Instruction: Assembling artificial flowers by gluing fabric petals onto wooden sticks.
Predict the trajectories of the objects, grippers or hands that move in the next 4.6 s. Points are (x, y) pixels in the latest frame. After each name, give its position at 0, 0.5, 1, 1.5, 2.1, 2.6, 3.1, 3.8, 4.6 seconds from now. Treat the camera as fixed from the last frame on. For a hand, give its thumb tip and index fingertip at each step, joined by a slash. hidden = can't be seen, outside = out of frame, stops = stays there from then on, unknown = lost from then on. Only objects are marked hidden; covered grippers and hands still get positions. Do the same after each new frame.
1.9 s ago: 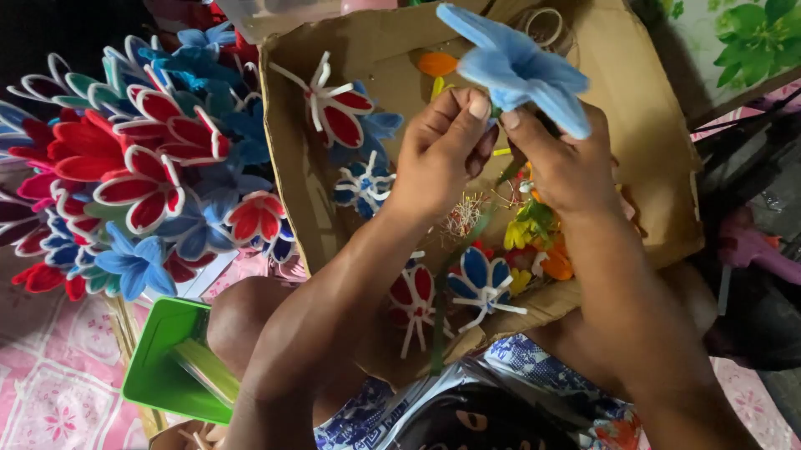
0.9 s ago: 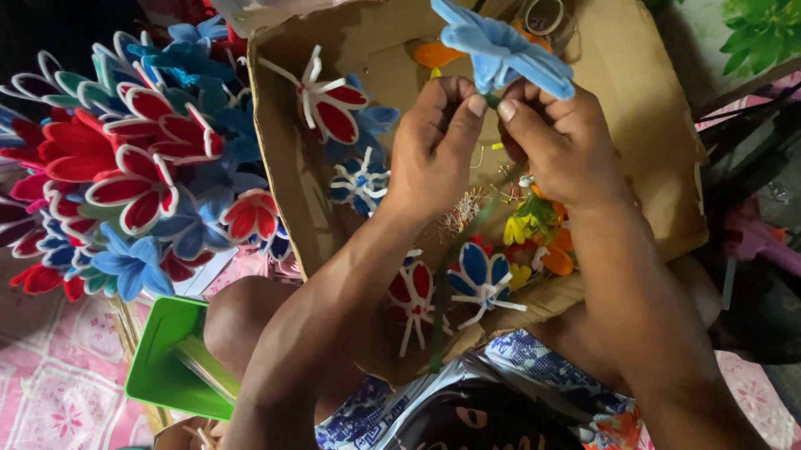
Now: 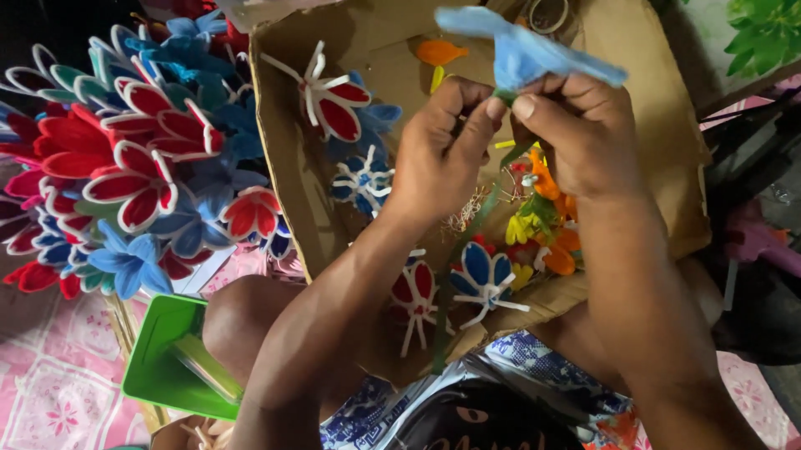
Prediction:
light blue flower on a stick stem: (526, 53) (547, 68) (569, 84) (566, 74) (566, 57) (596, 54) (600, 55) (597, 53) (500, 58)
green floral tape strip: (482, 215) (491, 217) (493, 220) (500, 222) (500, 216) (492, 211) (499, 209) (493, 215) (460, 250)
left hand: (495, 107)/(494, 117) (505, 110)/(505, 150) (510, 129)/(517, 164) (508, 134)/(513, 164) (504, 124)/(505, 154) (522, 136)/(512, 132) (518, 131)/(513, 144) (502, 117)/(498, 152) (492, 109)/(473, 124)
right hand: (520, 103)/(526, 101) (527, 109)/(523, 91) (534, 136)/(517, 114) (527, 126)/(514, 111) (532, 110)/(520, 117) (537, 105)/(534, 115) (536, 108)/(536, 113) (533, 112)/(523, 112) (500, 135)/(503, 142)

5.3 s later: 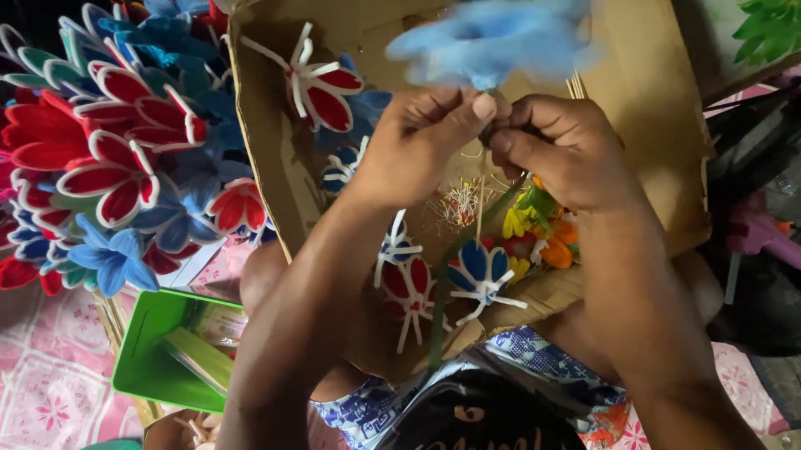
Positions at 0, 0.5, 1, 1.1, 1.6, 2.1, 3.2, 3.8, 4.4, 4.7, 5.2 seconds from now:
light blue flower on a stick stem: (491, 44) (484, 32) (502, 27) (520, 30) (499, 32) (472, 47) (501, 41) (485, 45) (481, 49) (508, 55) (495, 51)
green floral tape strip: (482, 222) (469, 234) (472, 223) (473, 227) (483, 207) (484, 199) (470, 217) (467, 223) (470, 226) stops
left hand: (488, 101)/(480, 136) (485, 88)/(482, 117) (478, 80)/(486, 106) (507, 102)/(501, 90) (515, 108)/(472, 114) (503, 100)/(503, 90) (499, 95)/(481, 94) (491, 96)/(486, 101) (476, 82)/(495, 83) (492, 117)/(501, 111) (475, 107)/(475, 114)
right hand: (495, 139)/(498, 148) (494, 131)/(502, 146) (493, 131)/(498, 138) (498, 124)/(503, 129) (492, 120)/(500, 137) (482, 123)/(488, 138) (477, 142)/(484, 140) (478, 150)/(483, 144) (474, 157)/(473, 154) (481, 133)/(481, 129) (480, 121)/(490, 132)

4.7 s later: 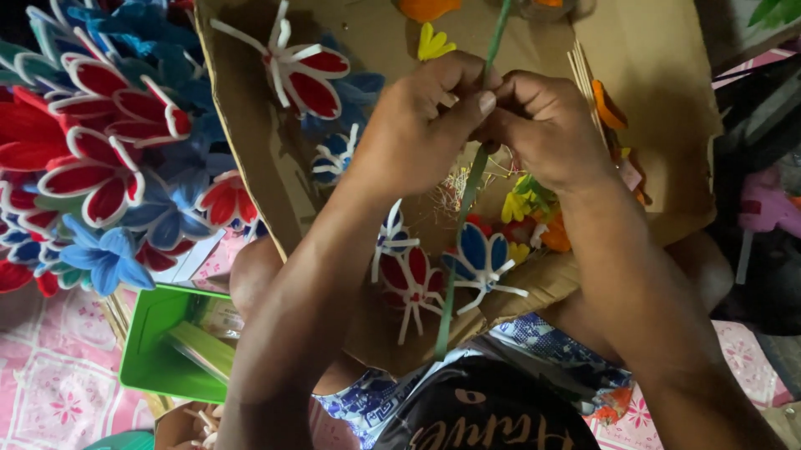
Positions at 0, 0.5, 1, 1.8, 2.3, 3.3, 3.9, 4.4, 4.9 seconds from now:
light blue flower on a stick stem: (499, 27) (486, 24) (517, 33) (636, 11) (566, 106) (165, 237) outside (223, 333) (150, 305)
green floral tape strip: (466, 210) (471, 211) (498, 208) (485, 211) (457, 303) stops
left hand: (484, 96)/(494, 89) (466, 86)/(465, 94) (511, 93)/(526, 94) (498, 109)/(489, 123) (531, 137)/(536, 140) (126, 365)/(153, 355) (168, 412)/(197, 399) (117, 275)/(134, 253) (56, 264)/(64, 252)
right hand: (474, 115)/(474, 110) (473, 101)/(483, 113) (542, 67)/(533, 79) (529, 69)/(519, 70) (593, 57)/(580, 38) (454, 298)/(326, 91) (230, 438)/(240, 420) (229, 316)/(225, 312) (153, 293)/(160, 280)

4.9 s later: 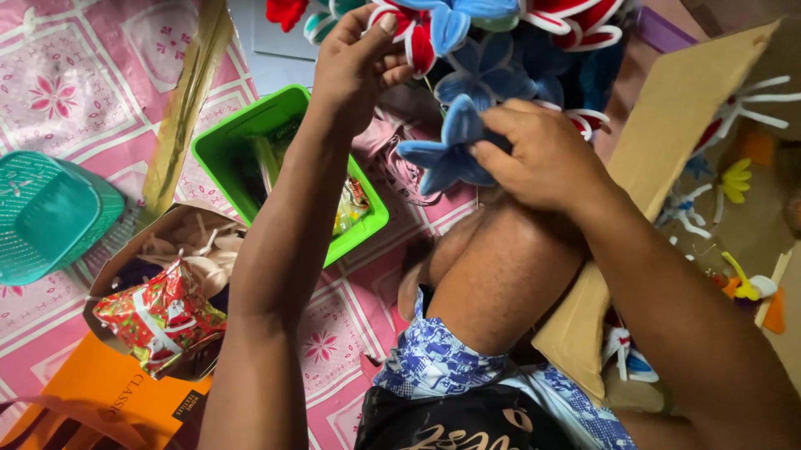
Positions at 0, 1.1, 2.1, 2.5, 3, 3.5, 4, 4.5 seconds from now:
light blue flower on a stick stem: (451, 150) (422, 96) (466, 96) stops
left hand: (391, 22)/(388, 14) (336, 55)/(336, 43) (439, 114)/(428, 126) (436, 143)/(445, 144) (450, 169)/(462, 171) (757, 230)/(770, 210) (790, 261)/(764, 253) (775, 272)/(769, 250)
right hand: (478, 147)/(483, 140) (445, 86)/(468, 84) outside outside outside outside outside outside

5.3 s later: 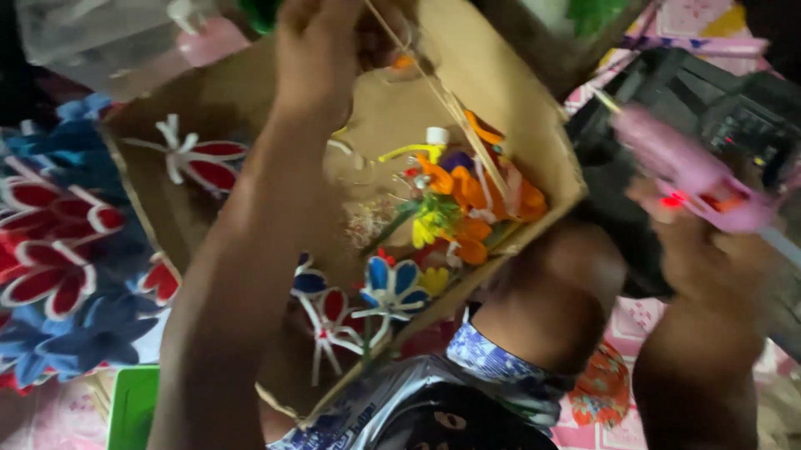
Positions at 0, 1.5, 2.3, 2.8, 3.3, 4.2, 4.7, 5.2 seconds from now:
pink hot glue gun: (688, 169) (456, 161) (452, 159) (461, 171) (459, 162) (463, 169) (474, 165) (460, 169)
wooden stick: (419, 69) (343, 128) (341, 128) (341, 130) (341, 130) (345, 134) stops
left hand: outside/(385, 33) (336, 149)/(328, 149) (332, 149)/(329, 152) (334, 147)/(333, 154) (331, 146)/(336, 155) (326, 147)/(342, 159) (328, 148)/(342, 165) (333, 151)/(337, 163)
right hand: (662, 192)/(655, 175) (441, 198)/(432, 163) (443, 179)/(453, 154) (456, 155)/(426, 164) (470, 164)/(453, 167) (476, 161)/(438, 169) (467, 176)/(474, 156) (472, 165)/(476, 168)

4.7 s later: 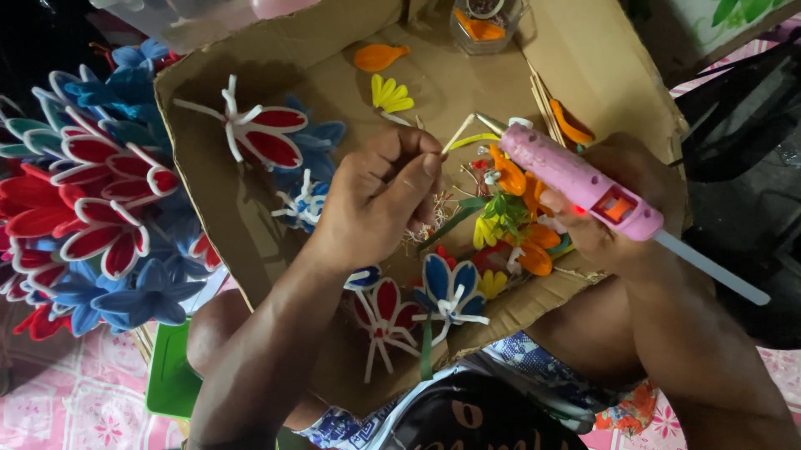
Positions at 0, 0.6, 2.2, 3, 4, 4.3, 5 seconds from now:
pink hot glue gun: (581, 183) (572, 191) outside (778, 244) stops
wooden stick: (451, 141) (447, 144) (431, 158) (478, 214) (514, 160) (544, 146) (611, 135)
red and white flower head: (254, 126) (254, 126) (254, 126) (254, 126) (285, 124) (467, 146) (526, 188)
light blue flower head: (313, 143) (313, 143) (313, 143) (313, 143) (317, 163) (337, 162) (416, 158)
left hand: (431, 156)/(440, 174) (434, 159)/(433, 171) (423, 171)/(425, 175) (457, 157)/(455, 172) (266, 104)/(264, 113) (436, 152)/(428, 154) (506, 219)/(483, 188)
right hand: (557, 187)/(573, 165) (572, 179)/(581, 184) outside/(799, 255) (478, 229)/(483, 215) (496, 182)/(480, 152) (469, 223)/(500, 100) (606, 180)/(596, 136)

